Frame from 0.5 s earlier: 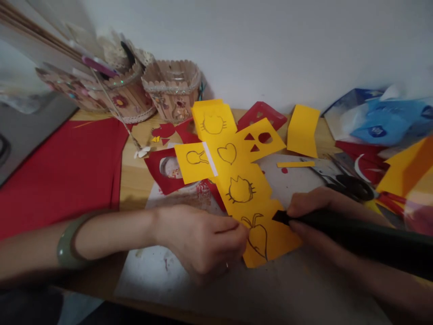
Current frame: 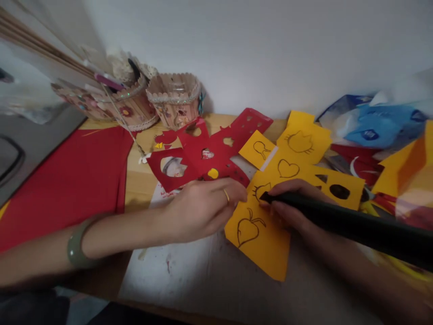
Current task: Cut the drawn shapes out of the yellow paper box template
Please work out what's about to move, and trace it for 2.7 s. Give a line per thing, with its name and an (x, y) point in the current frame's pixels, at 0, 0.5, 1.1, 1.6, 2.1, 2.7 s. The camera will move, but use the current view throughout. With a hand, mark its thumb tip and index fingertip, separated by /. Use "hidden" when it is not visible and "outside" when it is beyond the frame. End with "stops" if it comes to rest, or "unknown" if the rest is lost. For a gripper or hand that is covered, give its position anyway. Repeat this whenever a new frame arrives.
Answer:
yellow paper box template with drawings: (281, 179) (289, 177) (290, 178) (299, 202) (293, 241) (280, 235)
black craft knife: (348, 226) (379, 216) (387, 222) (375, 230) (364, 221) (318, 208)
left hand: (238, 201)/(244, 202) (250, 228)/(257, 191) (251, 234)/(258, 202) (233, 197)/(248, 193) (227, 195)/(240, 188) (228, 222)/(229, 220)
right hand: (270, 199)/(268, 194) (283, 193)/(282, 190) (295, 201)/(294, 198) (301, 212)/(301, 205) (274, 204)/(283, 206) (251, 197)/(251, 199)

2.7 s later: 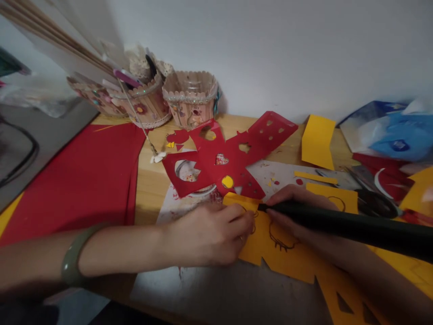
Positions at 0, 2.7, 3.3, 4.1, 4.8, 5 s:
yellow paper box template with drawings: (301, 251) hidden (289, 258) (290, 183) stops
black craft knife: (348, 227) (319, 252) (323, 251) (399, 263) (364, 255) (360, 255)
right hand: (268, 207)/(268, 208) (272, 220)/(273, 222) (274, 218)/(275, 217) (269, 222)/(270, 215) (274, 217)/(272, 218) (273, 218)/(272, 220)

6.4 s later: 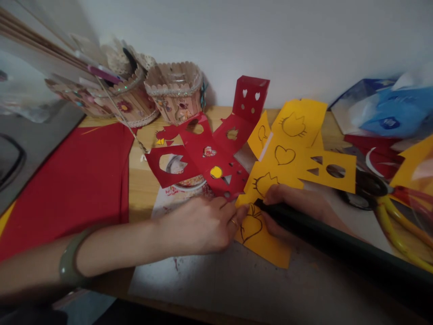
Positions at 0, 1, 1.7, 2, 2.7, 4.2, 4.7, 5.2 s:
yellow paper box template with drawings: (279, 169) (249, 163) (255, 162) stops
black craft knife: (342, 248) (359, 240) (348, 243) (342, 240) (338, 251) hidden hidden (315, 258)
left hand: (230, 215)/(244, 206) (244, 240)/(252, 246) (236, 226)/(252, 214) (236, 227)/(253, 215) (235, 228)/(251, 216) (238, 229)/(252, 214) (243, 232)/(259, 218) (241, 229)/(259, 215)
right hand: (264, 212)/(268, 210) (269, 213)/(268, 211) (271, 212)/(274, 212) (273, 212)/(274, 212) (274, 216)/(274, 215) unknown

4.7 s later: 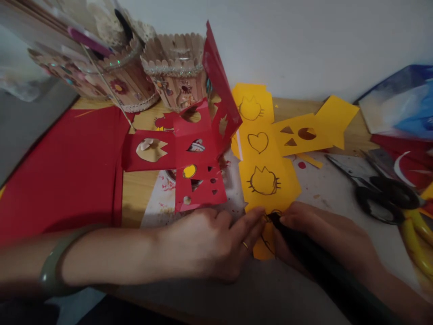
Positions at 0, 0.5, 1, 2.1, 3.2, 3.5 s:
yellow paper box template with drawings: (261, 161) (261, 162) (261, 161) (283, 168) (337, 165) (333, 166)
black craft knife: hidden (327, 277) (324, 277) outside outside outside
left hand: (245, 238)/(264, 222) (243, 235)/(264, 219) (242, 234)/(263, 219) (258, 235)/(252, 209) (308, 250)/(275, 201) (262, 214)/(265, 195)

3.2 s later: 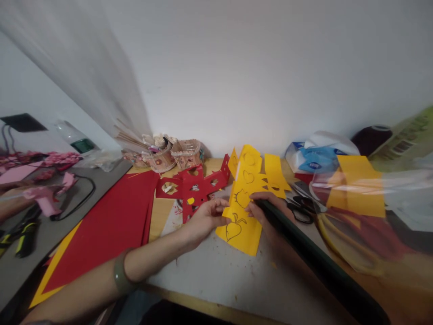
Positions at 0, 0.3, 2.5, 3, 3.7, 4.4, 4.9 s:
yellow paper box template with drawings: (246, 187) (258, 190) hidden (251, 197) (253, 228) (259, 204) (256, 203)
black craft knife: (318, 262) (306, 258) (265, 218) (263, 216) (260, 209) (256, 215) (252, 215)
right hand: (250, 203)/(251, 200) (244, 209)/(244, 206) (232, 215)/(233, 216) (232, 216)/(234, 214) (226, 216)/(230, 210) (230, 214)/(232, 218) (230, 213)/(230, 217)

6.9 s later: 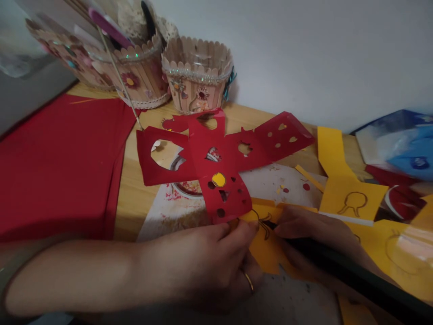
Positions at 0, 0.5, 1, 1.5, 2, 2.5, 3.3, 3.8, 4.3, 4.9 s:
yellow paper box template with drawings: (342, 226) (341, 224) (347, 228) (347, 229) (350, 231) (339, 209) (317, 196) (317, 199) (316, 199) (292, 187)
black craft knife: (352, 275) (355, 277) (365, 289) (365, 291) (365, 294) (423, 292) outside (428, 296) (414, 294) outside
left hand: (239, 265)/(240, 251) (238, 264)/(239, 253) (239, 263)/(240, 252) (238, 264)/(240, 252) (239, 264)/(240, 253) (258, 292)/(260, 268) (254, 269)/(254, 252) (254, 267)/(257, 248) (255, 269)/(257, 250) (283, 289)/(280, 263)
right hand: (276, 232)/(275, 242) (282, 237)/(283, 246) (281, 240)/(285, 249) (281, 241)/(290, 252) (280, 243)/(295, 254) (285, 243)/(281, 235) (289, 242)/(287, 246) (292, 243)/(293, 249) (293, 243)/(296, 247) (293, 247)/(287, 243)

